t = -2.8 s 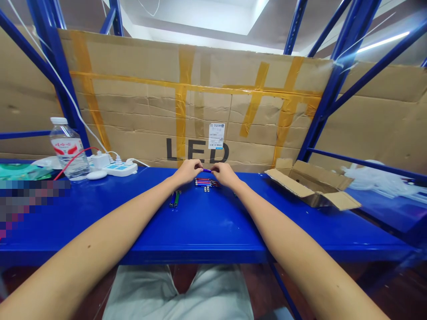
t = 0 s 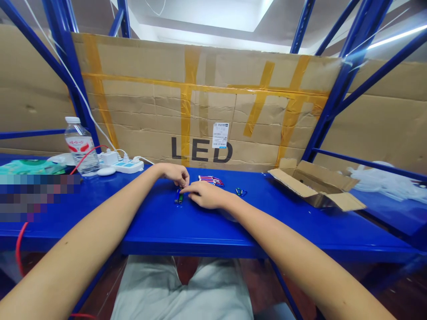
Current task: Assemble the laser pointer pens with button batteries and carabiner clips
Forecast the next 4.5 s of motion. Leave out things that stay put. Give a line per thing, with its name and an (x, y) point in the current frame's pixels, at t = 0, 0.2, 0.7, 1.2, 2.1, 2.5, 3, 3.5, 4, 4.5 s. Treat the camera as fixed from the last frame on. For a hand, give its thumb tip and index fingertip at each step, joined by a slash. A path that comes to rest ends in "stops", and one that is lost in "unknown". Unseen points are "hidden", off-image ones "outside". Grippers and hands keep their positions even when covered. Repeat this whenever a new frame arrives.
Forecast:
green laser pointer pen: (181, 198) (181, 198) (186, 195) (207, 183) (225, 179) (222, 182) stops
silver button battery: (208, 188) (208, 188) (208, 188) (208, 188) (208, 188) (208, 188) (205, 190) (204, 189) (204, 186) (218, 178)
left hand: (185, 189)/(185, 189) (185, 190)/(185, 189) (183, 189)/(186, 186) (194, 182)/(200, 181) (208, 184)/(208, 185) (208, 187)/(208, 188) (201, 188)/(206, 190) (201, 192)/(199, 191) (203, 190)/(201, 190) (217, 179)/(220, 181)
right hand: (190, 196)/(179, 195) (190, 196)/(181, 197) (187, 200)/(190, 202) (211, 188)/(204, 176) (225, 182)/(225, 179) (221, 187)/(221, 184) (219, 190)/(222, 188) (219, 189)/(220, 187) (217, 186)/(219, 187) (218, 189)/(218, 191)

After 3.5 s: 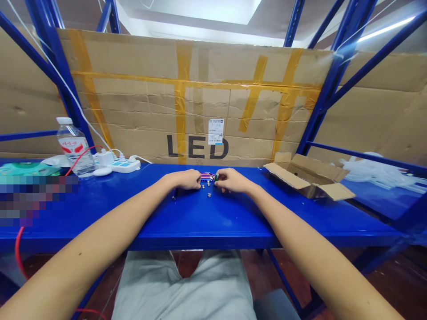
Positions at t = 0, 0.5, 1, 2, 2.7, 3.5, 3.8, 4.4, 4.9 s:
silver button battery: (202, 186) (202, 183) (215, 174) hidden hidden hidden hidden hidden hidden
silver button battery: (204, 187) (204, 187) (204, 187) (203, 186) (216, 172) hidden hidden hidden hidden
silver button battery: (209, 184) (209, 184) (209, 184) (209, 184) (209, 184) (205, 187) (203, 186) (215, 176) hidden
left hand: (199, 188)/(197, 187) (201, 186)/(198, 187) (214, 175)/(217, 177) (199, 186)/(204, 189) (215, 174)/(218, 175) (203, 187)/(205, 188) (202, 187)/(201, 188) (214, 178)/(217, 180) (215, 178)/(221, 178)

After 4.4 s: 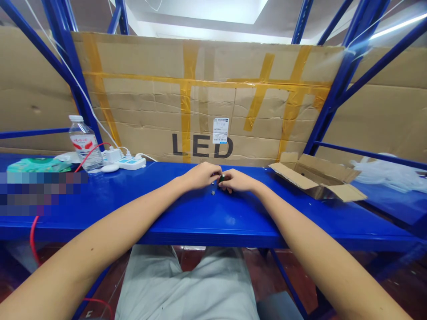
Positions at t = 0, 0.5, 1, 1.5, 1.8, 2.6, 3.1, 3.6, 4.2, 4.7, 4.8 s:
silver pen end cap: (213, 193) (213, 193) (213, 193) (216, 183) (217, 171) stops
left hand: (218, 177)/(221, 179) (219, 176)/(225, 177) (217, 181)/(216, 182) (215, 184)/(216, 185) (217, 173)/(218, 173) stops
right hand: (221, 186)/(219, 186) (218, 184)/(220, 186) (220, 183)/(222, 186) (220, 183)/(222, 186) (221, 180)/(217, 182) (222, 173)/(225, 172) (220, 178)/(222, 172) (223, 174)/(222, 174) (223, 175)/(223, 182) (221, 177)/(223, 175) (221, 176)/(223, 176)

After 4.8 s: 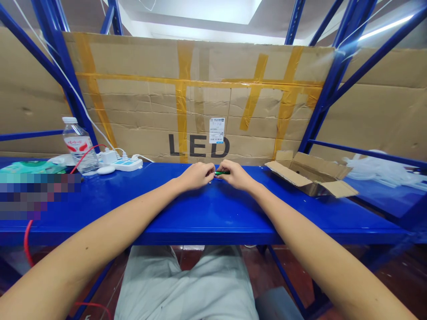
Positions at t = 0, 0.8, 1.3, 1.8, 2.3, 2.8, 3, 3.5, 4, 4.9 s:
green laser pointer pen: (220, 173) (220, 174) (214, 166) (214, 163) (205, 162) (213, 164) (214, 165) (210, 167) (213, 169) (213, 168)
silver pen end cap: (215, 173) (215, 173) (209, 163) (208, 160) (207, 155) hidden hidden hidden hidden hidden
small carabiner clip: hidden hidden (236, 184) (233, 182) (225, 172) (218, 168) (219, 168) (218, 168) (220, 168) (222, 172)
left hand: (213, 174)/(213, 176) (213, 174)/(213, 175) (208, 165)/(210, 166) (207, 158)/(206, 161) (207, 154)/(207, 154) (217, 168)/(215, 170) (217, 167)/(214, 170) (218, 172)/(213, 171) (215, 172)/(218, 170) (214, 170)/(215, 169)
right hand: (218, 175)/(220, 175) (216, 178)/(217, 176) (231, 175)/(234, 177) (232, 185)/(234, 182) (223, 168)/(226, 172) (215, 166)/(220, 168) (216, 164)/(222, 166) (217, 170)/(223, 168) (221, 171)/(223, 173) (219, 167)/(218, 174)

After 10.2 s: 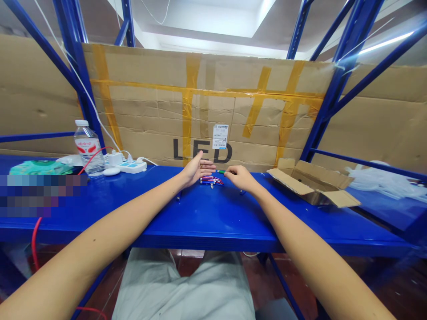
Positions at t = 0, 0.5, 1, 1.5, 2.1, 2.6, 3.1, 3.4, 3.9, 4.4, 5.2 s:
green laser pointer pen: (222, 172) (224, 172) (222, 171) (224, 169) (224, 171) (225, 169) (218, 171) (217, 170) (211, 169) (208, 175) (207, 175)
left hand: (201, 151)/(215, 161) (201, 151)/(215, 162) (201, 151)/(215, 163) (202, 151)/(215, 164) (202, 151)/(214, 164) (210, 155)/(214, 164) (214, 172)/(217, 172) (212, 169)/(213, 170) (205, 169)/(205, 171) (202, 174)/(202, 175) (196, 173)/(195, 173)
right hand: (225, 173)/(226, 179) (227, 172)/(224, 175) (226, 171)/(222, 176) (226, 170)/(223, 175) (228, 170)/(225, 174) (227, 169)/(226, 175) (221, 173)/(222, 170) (223, 175)/(225, 171) (220, 170)/(218, 170) (220, 175)/(215, 175) (221, 172)/(218, 172)

